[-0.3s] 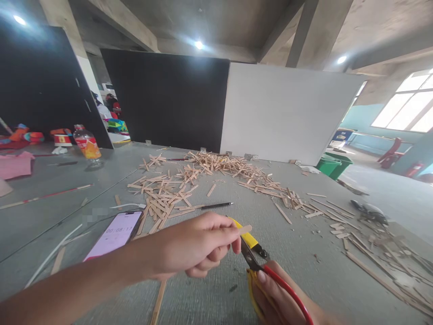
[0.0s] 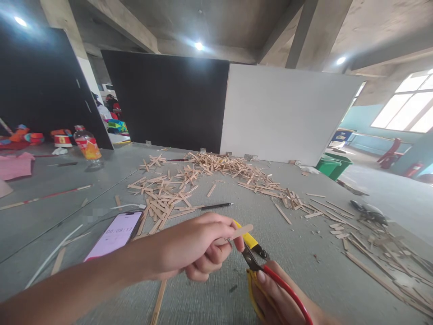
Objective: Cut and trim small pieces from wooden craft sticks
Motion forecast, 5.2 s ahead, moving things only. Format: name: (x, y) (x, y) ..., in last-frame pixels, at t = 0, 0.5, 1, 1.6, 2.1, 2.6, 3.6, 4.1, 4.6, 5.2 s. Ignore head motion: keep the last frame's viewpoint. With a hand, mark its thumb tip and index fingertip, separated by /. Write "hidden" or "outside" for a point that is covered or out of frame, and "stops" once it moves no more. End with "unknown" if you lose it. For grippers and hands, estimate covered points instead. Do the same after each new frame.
wooden craft stick: (235, 234) (241, 225) (234, 225) (236, 225) (238, 224) (241, 229) (233, 222) (233, 216) (231, 218) (233, 221)
left hand: (242, 230)/(238, 249) (241, 220)/(237, 244) (233, 227)/(236, 233) (235, 222)/(241, 237) (239, 220)/(242, 242) (244, 227)/(243, 251) (236, 219)/(238, 232) (239, 212)/(233, 234) (226, 222)/(235, 233) (233, 219)/(234, 238)

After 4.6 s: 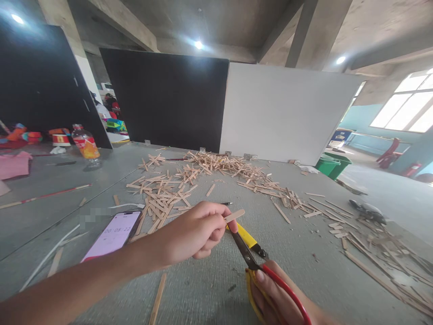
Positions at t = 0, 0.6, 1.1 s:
left hand: (224, 221)/(234, 233) (231, 219)/(233, 238) (239, 221)/(236, 244)

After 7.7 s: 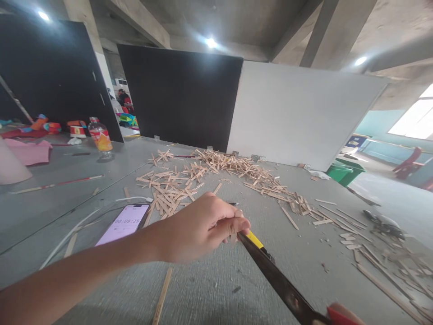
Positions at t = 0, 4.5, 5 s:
wooden craft stick: (233, 234) (237, 223) (236, 225)
left hand: (251, 221)/(247, 243) (248, 204)/(248, 233) (249, 206)/(247, 235)

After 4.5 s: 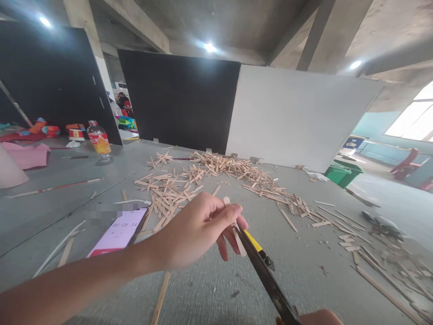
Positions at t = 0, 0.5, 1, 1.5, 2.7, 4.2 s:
wooden craft stick: (235, 227) (234, 228) (234, 226) (229, 226) (244, 244) (242, 246)
left hand: (246, 207)/(246, 236) (247, 209)/(246, 238) (248, 214)/(246, 238) (248, 223)/(246, 240) (249, 249)/(246, 261) (248, 254)/(248, 267)

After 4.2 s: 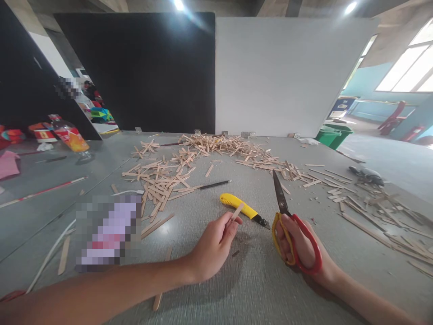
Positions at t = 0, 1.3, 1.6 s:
wooden craft stick: (235, 215) (225, 207) (225, 208)
red and yellow handled scissors: (286, 214) (272, 257) (274, 256)
left hand: (240, 221)/(242, 231) (227, 214)/(231, 213) (223, 215)/(228, 216)
right hand: (279, 215)/(279, 240) (273, 253)/(283, 302) (274, 250)/(290, 300)

